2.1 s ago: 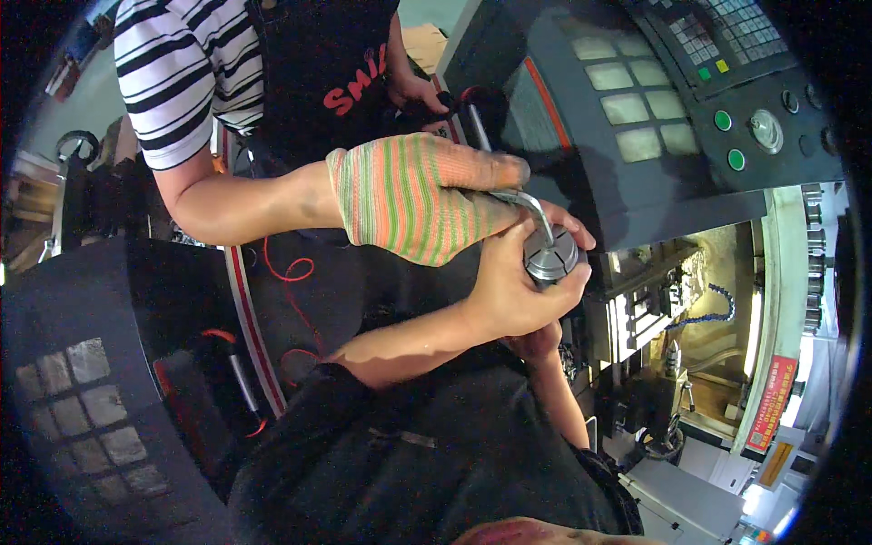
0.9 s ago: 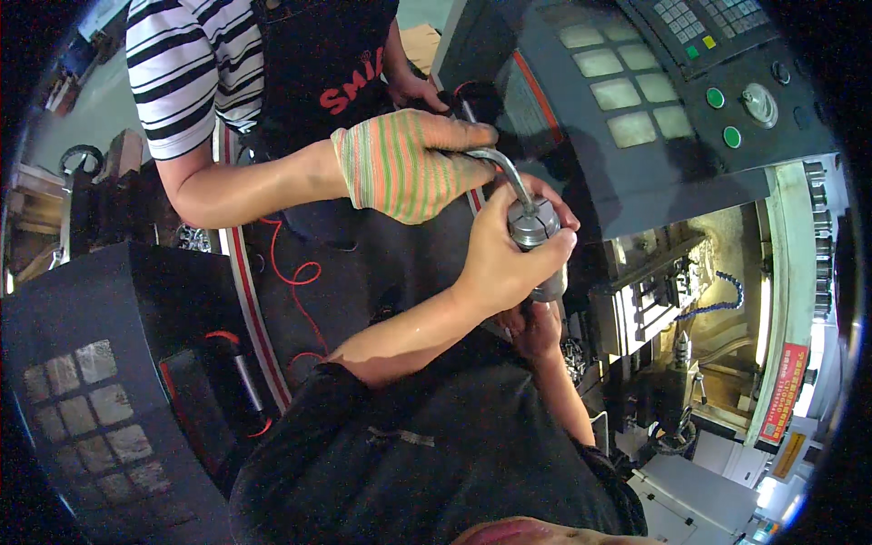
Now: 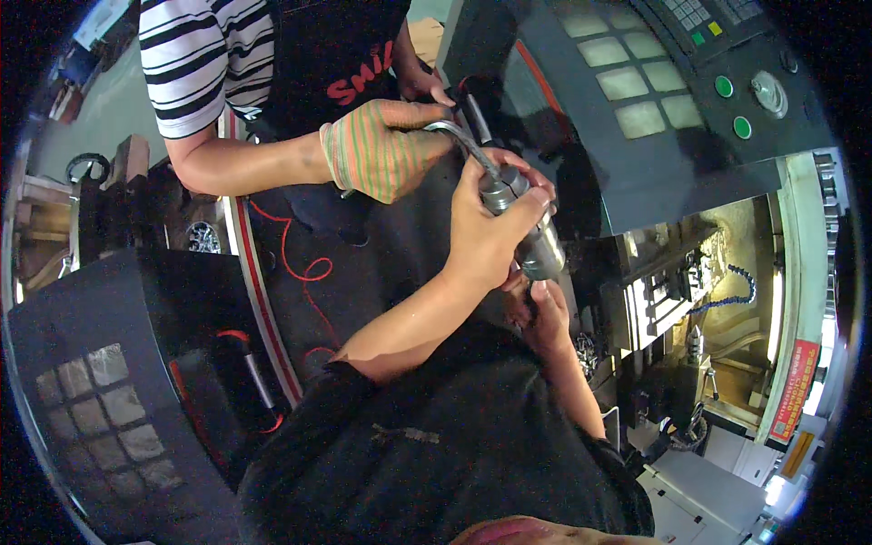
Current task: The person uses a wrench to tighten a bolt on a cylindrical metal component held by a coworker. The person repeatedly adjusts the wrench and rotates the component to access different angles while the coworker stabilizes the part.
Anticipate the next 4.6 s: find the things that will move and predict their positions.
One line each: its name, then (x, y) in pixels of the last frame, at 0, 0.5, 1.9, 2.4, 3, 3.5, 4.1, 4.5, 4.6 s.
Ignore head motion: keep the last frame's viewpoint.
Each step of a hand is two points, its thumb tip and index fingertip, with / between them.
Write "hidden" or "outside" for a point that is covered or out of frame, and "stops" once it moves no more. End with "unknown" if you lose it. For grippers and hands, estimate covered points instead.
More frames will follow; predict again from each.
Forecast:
cylindrical metal collet assembly: (525, 229) (523, 230) (495, 155) (469, 135) (487, 149) (520, 184) (509, 189) (506, 179) (503, 175)
dark open-end wrench: hidden hidden (576, 219) (579, 184) (568, 202) (569, 234) (550, 242) (553, 230) (552, 221)
left hand: (540, 190)/(519, 167) (473, 158)/(505, 163) (439, 75)/(493, 94) (421, 65)/(482, 77) (458, 64)/(484, 77) (462, 112)/(523, 126) (499, 150)/(523, 164) (490, 135)/(513, 154) (486, 128)/(513, 149)
right hand: (540, 281)/(510, 291) (533, 282)/(505, 291) (580, 249)/(601, 230) (602, 216)/(622, 185) (569, 223)/(598, 215) (559, 241)/(582, 242) (542, 253)/(562, 251) (549, 240)/(574, 240) (551, 233)/(577, 232)

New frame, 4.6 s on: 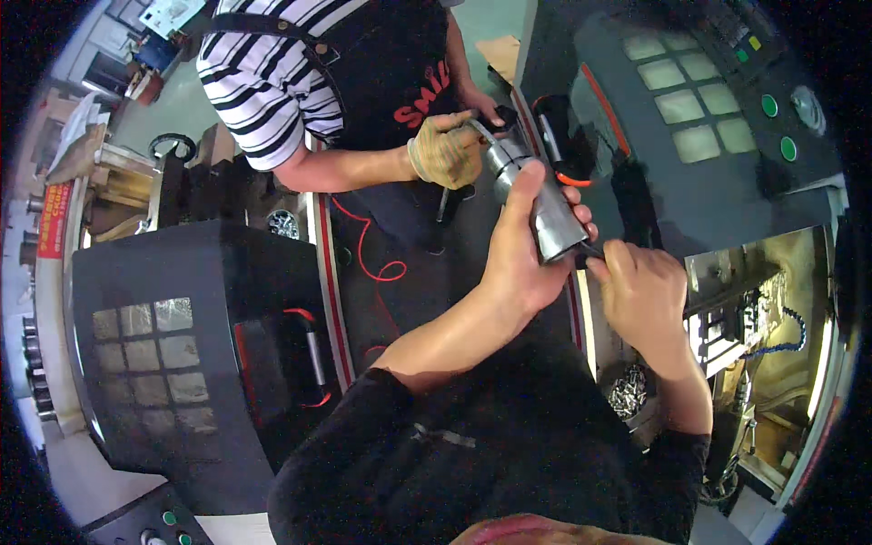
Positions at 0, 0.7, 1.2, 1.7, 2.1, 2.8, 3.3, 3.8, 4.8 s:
cylindrical metal collet assembly: (544, 207) (549, 210) (546, 211) (538, 210) (536, 205) (527, 203) (526, 205) (525, 204) (485, 226)
dark open-end wrench: (591, 252) (585, 257) (577, 256) (565, 258) hidden hidden hidden hidden (553, 291)
left hand: (528, 164)/(556, 182) (541, 175)/(558, 187) (541, 177)/(550, 187) (538, 177)/(541, 187) (539, 174)/(536, 183) (533, 171)/(527, 179) (540, 174)/(528, 178) (544, 175)/(522, 178) (471, 204)/(492, 203)
right hand: (590, 263)/(614, 265) (582, 266)/(600, 272) (574, 265)/(585, 267) (561, 258)/(569, 265) (555, 256)/(559, 265) (544, 256)/(541, 260) (536, 259)/(536, 260) (533, 258)/(533, 254) (551, 294)/(568, 300)

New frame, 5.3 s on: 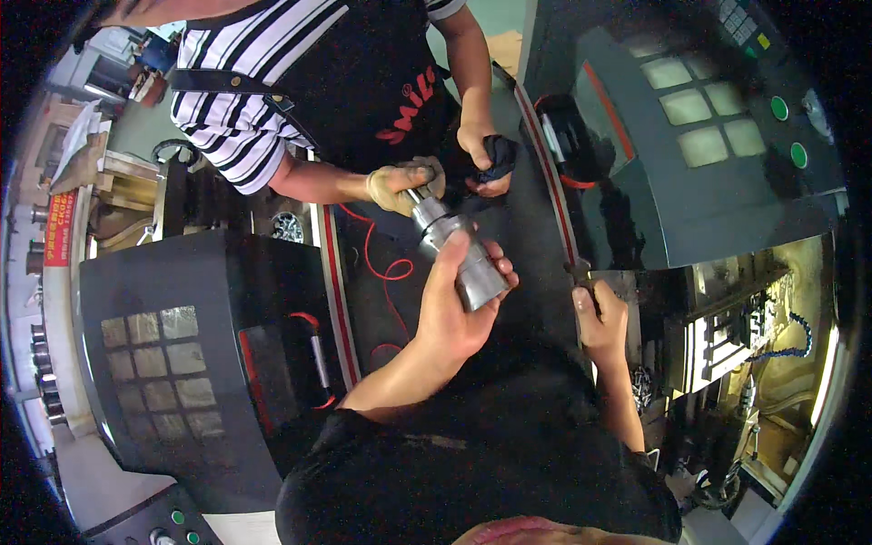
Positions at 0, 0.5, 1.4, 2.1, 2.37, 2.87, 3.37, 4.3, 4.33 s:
cylindrical metal collet assembly: (462, 259) (441, 286) (458, 346) (528, 309) (533, 295) (512, 294) (521, 271) (544, 253) (548, 253)
dark open-end wrench: (585, 282) (583, 284) (537, 289) (577, 307) (585, 284) (573, 250) (627, 254) (650, 253) (652, 243)
left hand: (450, 235)/(473, 228) (427, 262)/(460, 254) (462, 343)/(477, 333) (549, 343)/(526, 287) (552, 346)/(530, 274) (526, 329)/(499, 262) (519, 288)/(491, 257) (514, 251)/(528, 258) (519, 258)/(533, 262)
right hand: (576, 291)/(583, 296) (561, 292)/(562, 283) (519, 302)/(513, 291) (542, 327)/(550, 291) (546, 315)/(555, 270) (538, 269)/(549, 254) (565, 247)/(575, 240) (589, 238)/(593, 229) (589, 235)/(593, 226)

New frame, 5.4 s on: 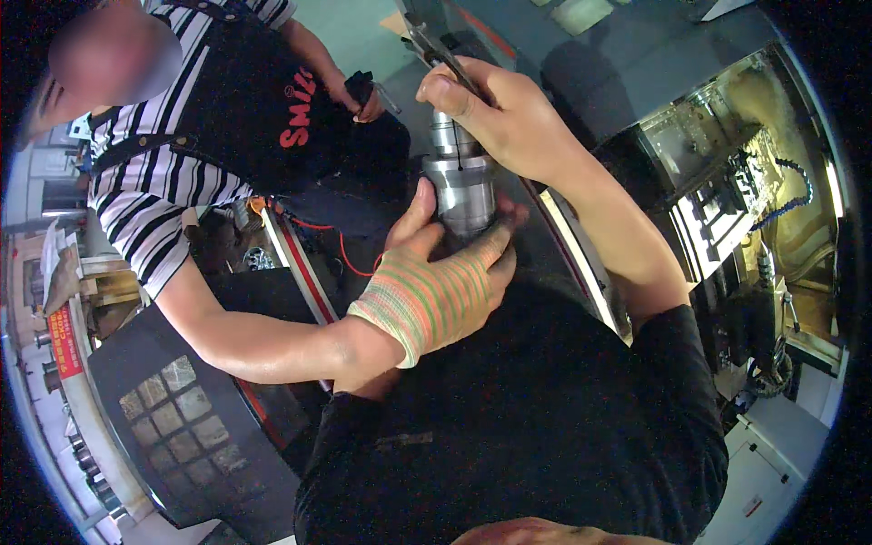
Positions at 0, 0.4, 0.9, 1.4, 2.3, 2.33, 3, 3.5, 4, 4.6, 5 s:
cylindrical metal collet assembly: (462, 184) (423, 156) (333, 89) (333, 89) (333, 89) (333, 89) (326, 76) (363, 112) (425, 164) (461, 172) (454, 180)
dark open-end wrench: (454, 71) (524, 87) (535, 90) (531, 155) (528, 180) (528, 180) (536, 196) (525, 192) (482, 183) (520, 196) (500, 199)
left hand: (417, 179)/(485, 185) (372, 164)/(449, 139) (364, 120)/(411, 96) (382, 151)/(414, 139) (420, 143)/(384, 130) (419, 143)/(381, 129) (379, 73)/(355, 72) (330, 100)/(372, 101) (441, 139)/(401, 125) (459, 163)/(443, 132) (456, 184)/(439, 158)
right hand: (426, 92)/(431, 94) (492, 97)/(477, 98) (499, 111)/(491, 104) (506, 157)/(494, 156) (509, 194)/(504, 190) (510, 194)/(504, 190) (528, 210)/(529, 204) (524, 205)/(522, 187) (498, 202)/(488, 159) (525, 217)/(532, 186) (508, 220)/(523, 203)

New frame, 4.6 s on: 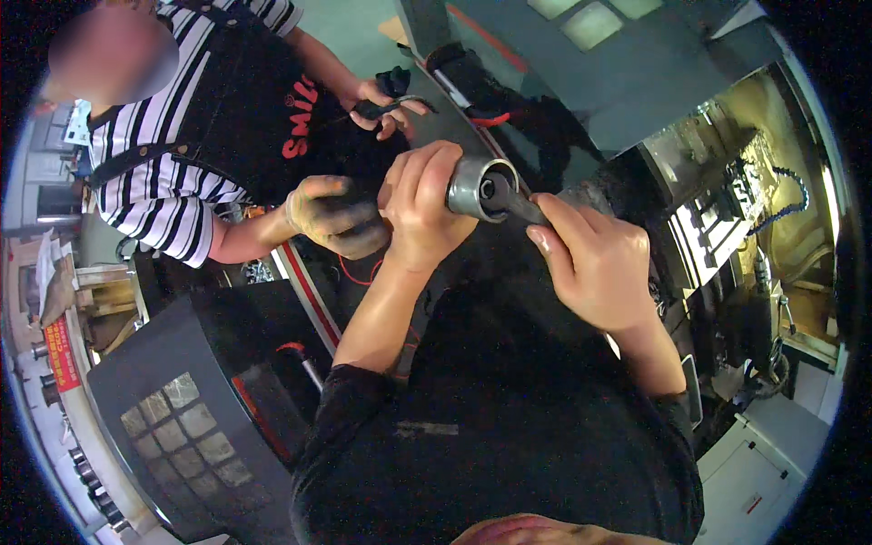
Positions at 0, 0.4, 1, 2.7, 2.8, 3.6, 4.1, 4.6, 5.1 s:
cylindrical metal collet assembly: (473, 188) (463, 195) (452, 196) (500, 147) (499, 147) (508, 157) (512, 160) (517, 160) (528, 168)
dark open-end wrench: (533, 214) (512, 215) (501, 211) (569, 195) (567, 193) (569, 197) (564, 200) (568, 202) (576, 213)
left hand: (469, 179)/(456, 149) (464, 198)/(449, 173) (456, 198)/(438, 173) (529, 153)/(532, 141) (531, 154)/(534, 142) (531, 161)/(533, 154) (533, 163)/(535, 157) (538, 166)/(541, 158) (550, 174)/(553, 165)
right hand: (537, 234)/(544, 204) (519, 236)/(533, 219) (507, 225)/(537, 220) (570, 198)/(573, 191) (569, 198)/(571, 194) (564, 207)/(558, 202) (559, 210)/(554, 211) (563, 211)/(555, 209) (569, 217)/(559, 213)

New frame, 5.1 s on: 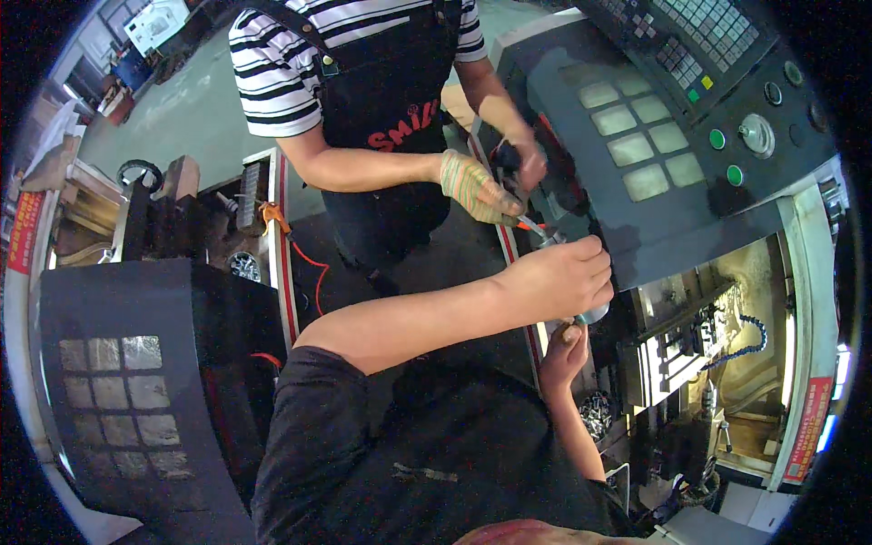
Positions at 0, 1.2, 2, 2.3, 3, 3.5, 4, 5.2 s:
cylindrical metal collet assembly: (575, 279) (570, 278) (578, 282) (567, 286) (534, 259) (519, 260) (506, 263) (440, 202)
dark open-end wrench: (578, 323) hidden (579, 324) (576, 304) (569, 286) (559, 269) (555, 264) (484, 168)
left hand: (583, 288)/(588, 282) (579, 288)/(581, 280) (585, 292)/(591, 284) (561, 268)/(577, 259) (532, 244)/(553, 232) (520, 247)/(537, 233) (508, 246)/(523, 227) (457, 197)/(439, 160)
right hand: (574, 325)/(562, 320) (574, 331)/(555, 324) (578, 329)/(568, 329) (567, 305)/(579, 307) (565, 305)/(593, 305) (560, 283)/(592, 281) (559, 278)/(599, 275) (503, 166)/(548, 143)

